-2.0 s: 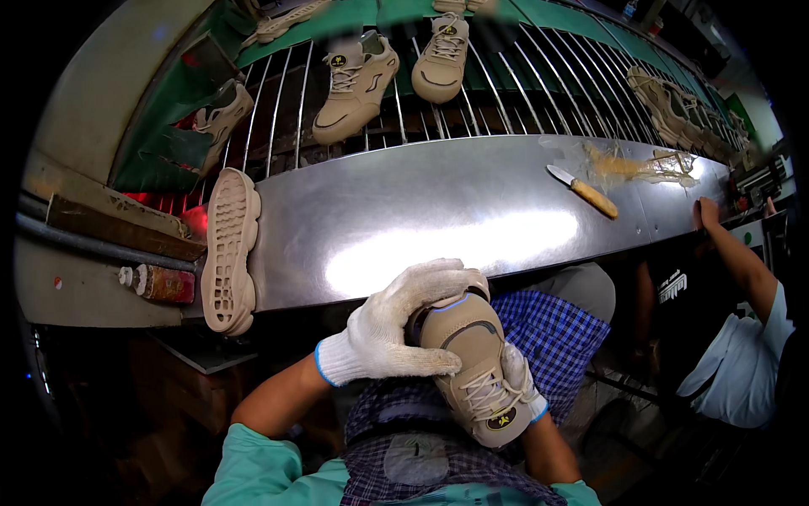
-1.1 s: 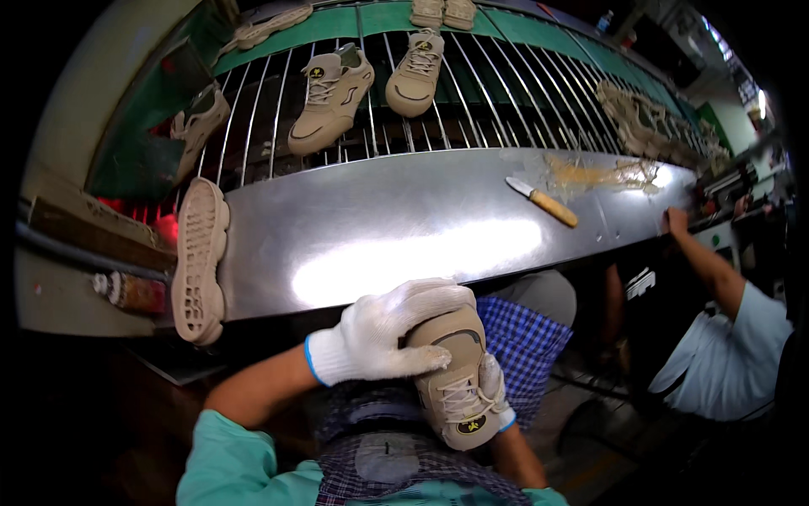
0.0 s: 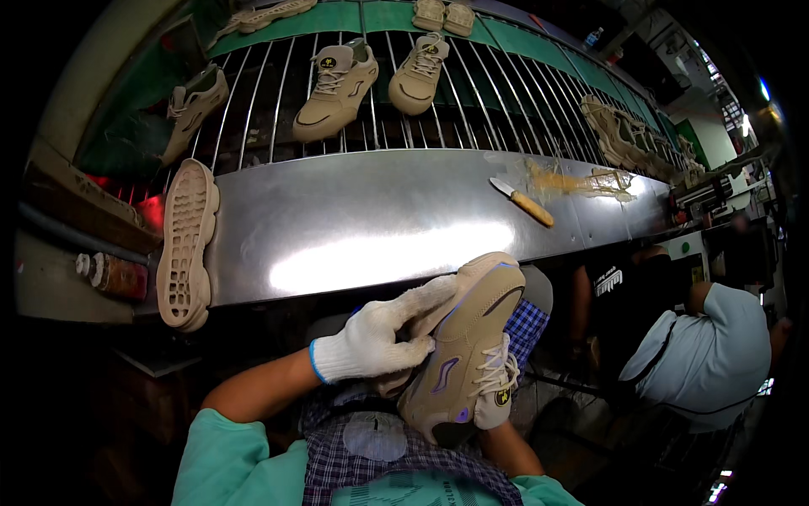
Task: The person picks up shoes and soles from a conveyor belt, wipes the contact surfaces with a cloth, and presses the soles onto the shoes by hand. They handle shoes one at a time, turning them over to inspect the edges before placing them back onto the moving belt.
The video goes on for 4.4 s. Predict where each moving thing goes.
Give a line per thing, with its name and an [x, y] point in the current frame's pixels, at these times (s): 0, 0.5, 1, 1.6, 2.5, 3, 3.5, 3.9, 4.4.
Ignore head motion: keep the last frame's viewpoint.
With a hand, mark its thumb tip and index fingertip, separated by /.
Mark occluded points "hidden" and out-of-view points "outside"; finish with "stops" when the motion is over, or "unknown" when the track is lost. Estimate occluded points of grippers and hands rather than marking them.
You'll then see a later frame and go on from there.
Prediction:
beige sneaker: [465, 352] [466, 355] [351, 348] [362, 344] [352, 360] [351, 356] [354, 347] [368, 355] [389, 365]
beige rubber sole: [436, 310] [442, 304] [400, 302] [392, 286] [387, 310] [387, 311] [382, 299] [405, 293] [411, 271]
left hand: [426, 342]/[445, 280] [422, 364]/[437, 319] [350, 299]/[357, 228] [361, 324]/[361, 253] [356, 259]/[351, 253] [358, 260]/[352, 256] [324, 225]/[339, 227] [338, 207]/[363, 211] [317, 224]/[361, 209]
right hand: [500, 347]/[467, 328] [504, 350]/[472, 331] [416, 438]/[416, 368] [399, 298]/[394, 265] [392, 323]/[390, 269] [379, 307]/[377, 276] [403, 360]/[383, 319] [398, 280]/[398, 266] [378, 344]/[408, 242]

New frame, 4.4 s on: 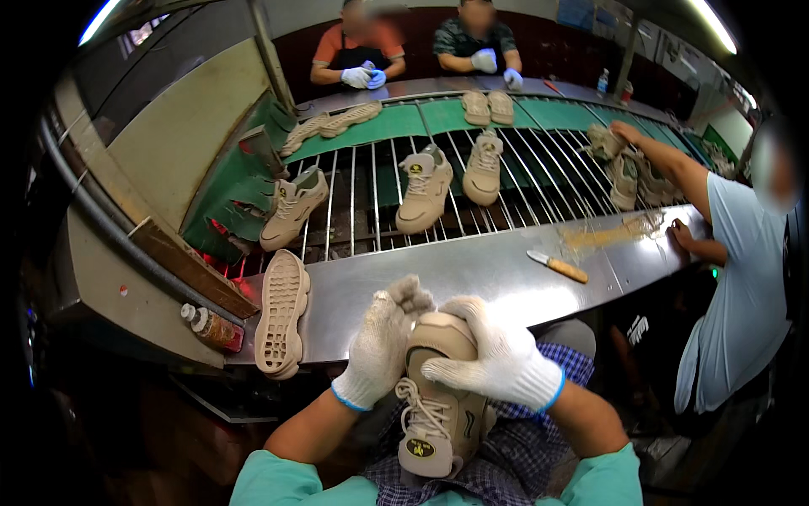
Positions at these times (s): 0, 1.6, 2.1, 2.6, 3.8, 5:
beige sneaker: [440, 395] [460, 377] [459, 379] [460, 381] [451, 243] [433, 222]
beige rubber sole: [453, 326] [477, 425] [472, 413] [472, 410] [500, 228] [463, 208]
left hand: [385, 299]/[416, 287] [464, 449]/[446, 411] [465, 437]/[436, 410] [443, 434]/[403, 368] [452, 281]/[412, 231] [432, 199]/[389, 175]
right hand: [428, 373]/[448, 306] [475, 449]/[488, 398] [471, 440]/[491, 386] [471, 439]/[489, 384] [522, 221]/[490, 205] [442, 171]/[461, 141]

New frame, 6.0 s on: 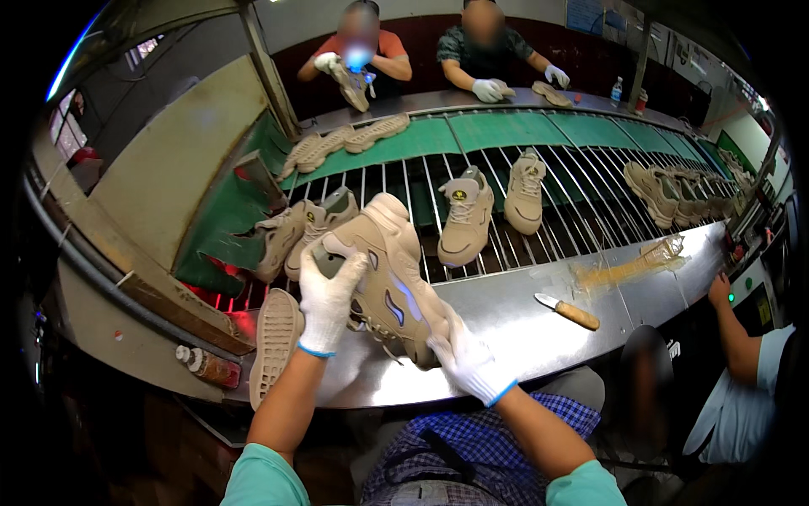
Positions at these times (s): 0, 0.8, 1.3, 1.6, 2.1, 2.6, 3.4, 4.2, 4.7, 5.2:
beige sneaker: [382, 285] [490, 386] [447, 378] [434, 372] [400, 356] [394, 348] [383, 363] [404, 328] [400, 324] [408, 286]
beige rubber sole: [415, 266] [514, 353] [479, 359] [458, 344] [428, 330] [419, 320] [412, 336] [431, 326] [398, 385] [407, 334]
left hand: [363, 258]/[333, 238] [509, 439]/[520, 399] [478, 444]/[489, 430] [451, 434]/[466, 421] [431, 414]/[444, 400] [433, 410]/[444, 392] [413, 420]/[424, 406] [427, 394]/[371, 340] [396, 397]/[364, 344] [427, 346]/[385, 308]
right hand: [431, 338]/[444, 303] [563, 377]/[573, 353] [507, 404]/[535, 393] [467, 375]/[483, 363] [449, 369]/[471, 349] [405, 299]/[418, 300] [391, 314]/[402, 290] [440, 339]/[441, 331] [435, 347]/[436, 341] [444, 323]/[445, 309]

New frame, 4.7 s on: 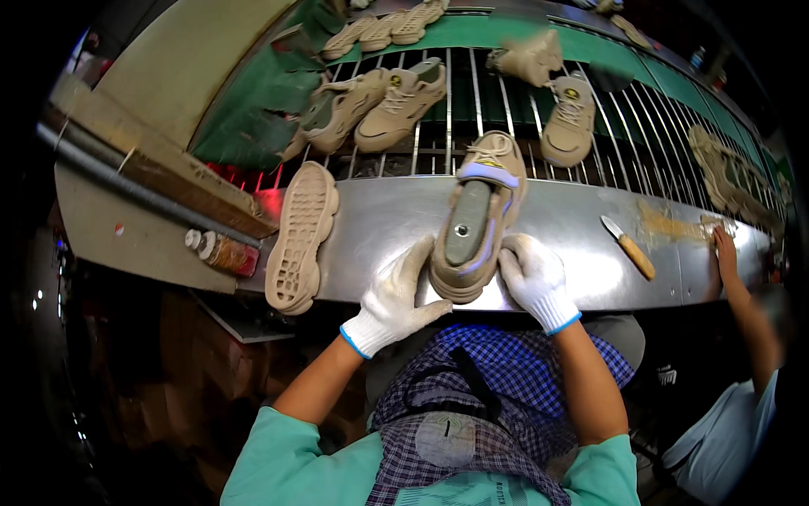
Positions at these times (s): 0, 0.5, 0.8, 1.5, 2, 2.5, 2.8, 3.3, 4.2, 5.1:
beige sneaker: [478, 215] [489, 173] [488, 169] [476, 153] [509, 97] [525, 110] stops
beige rubber sole: [460, 291] [478, 230] [493, 218] [481, 199] [484, 94] [504, 111] stops
beige sneaker: [401, 105] [401, 105] [401, 105] [401, 105] [401, 105] [417, 102] [406, 107] [445, 238] [435, 231] [451, 349]
beige sneaker: [344, 110] [344, 110] [344, 110] [344, 110] [344, 110] [344, 110] [344, 110] [344, 110] [379, 55] outside
left hand: [450, 305]/[424, 235] [494, 249]/[451, 196] [485, 256]/[466, 208] [503, 236]/[457, 180] [512, 149]/[506, 111] [406, 161]/[385, 110] [419, 139]/[403, 147] [389, 250]/[394, 211] [420, 76]/[402, 68] [427, 257]/[440, 274]
right hand: [504, 252]/[505, 246] [517, 227]/[519, 212] [505, 232]/[532, 197] [520, 211]/[527, 191] [514, 221]/[517, 202] [508, 219]/[511, 205] [508, 210]/[508, 200] [544, 207]/[553, 184] [522, 230]/[518, 212] [534, 338]/[507, 318]

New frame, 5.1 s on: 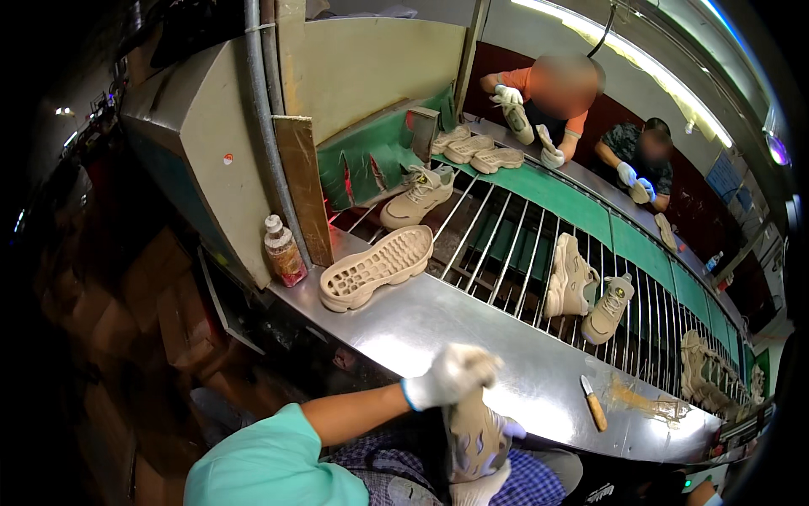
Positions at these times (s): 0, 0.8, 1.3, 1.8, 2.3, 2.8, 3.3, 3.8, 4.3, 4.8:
beige sneaker: [477, 436] [493, 469] [471, 445] [468, 444] [453, 445] [537, 451] [518, 387] [478, 345] [477, 390] [467, 459]
beige rubber sole: [377, 267] [388, 290] [421, 381] [424, 396] [427, 394] [433, 393] [439, 387] [436, 390] [433, 393] [431, 396]
left hand: [493, 364]/[486, 379] [423, 270]/[407, 242] [433, 328]/[439, 330] [434, 354]/[435, 351] [434, 355]/[442, 346] [430, 365]/[437, 330] [472, 430]/[489, 339] [424, 329]/[449, 336] [470, 408]/[492, 365] [446, 364]/[458, 341]
right hand: [511, 454]/[492, 434] [505, 468]/[481, 452] [481, 468]/[488, 457] outside/[452, 505] [476, 445]/[463, 440] [550, 446]/[530, 418] [528, 421]/[518, 395] [452, 451]/[480, 431] [515, 457]/[521, 426] [497, 465]/[465, 448]

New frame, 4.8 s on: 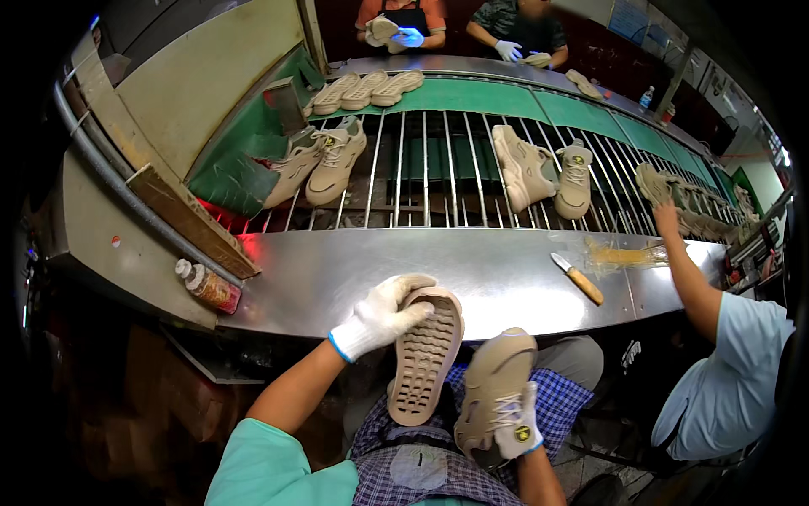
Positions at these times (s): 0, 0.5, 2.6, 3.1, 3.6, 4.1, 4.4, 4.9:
beige sneaker: [498, 390] [471, 393] [499, 387] [497, 394] [497, 398] [502, 393] [425, 376] [426, 389]
beige rubber sole: [425, 354] [420, 366] [465, 347] [471, 358] [473, 361] [482, 349] [469, 339] [459, 336]
left hand: [426, 311]/[426, 281] [424, 335]/[449, 310] [453, 368]/[475, 322] [464, 381]/[485, 336] [462, 386]/[482, 339] [460, 405]/[480, 365] [436, 335]/[437, 278] [437, 351]/[436, 312]
right hand: [530, 382]/[491, 378] [503, 373]/[466, 368] [516, 362]/[482, 349] [520, 378]/[489, 364] [520, 385]/[490, 372] [518, 382]/[491, 369] [452, 418]/[469, 375] [471, 362]/[471, 327]

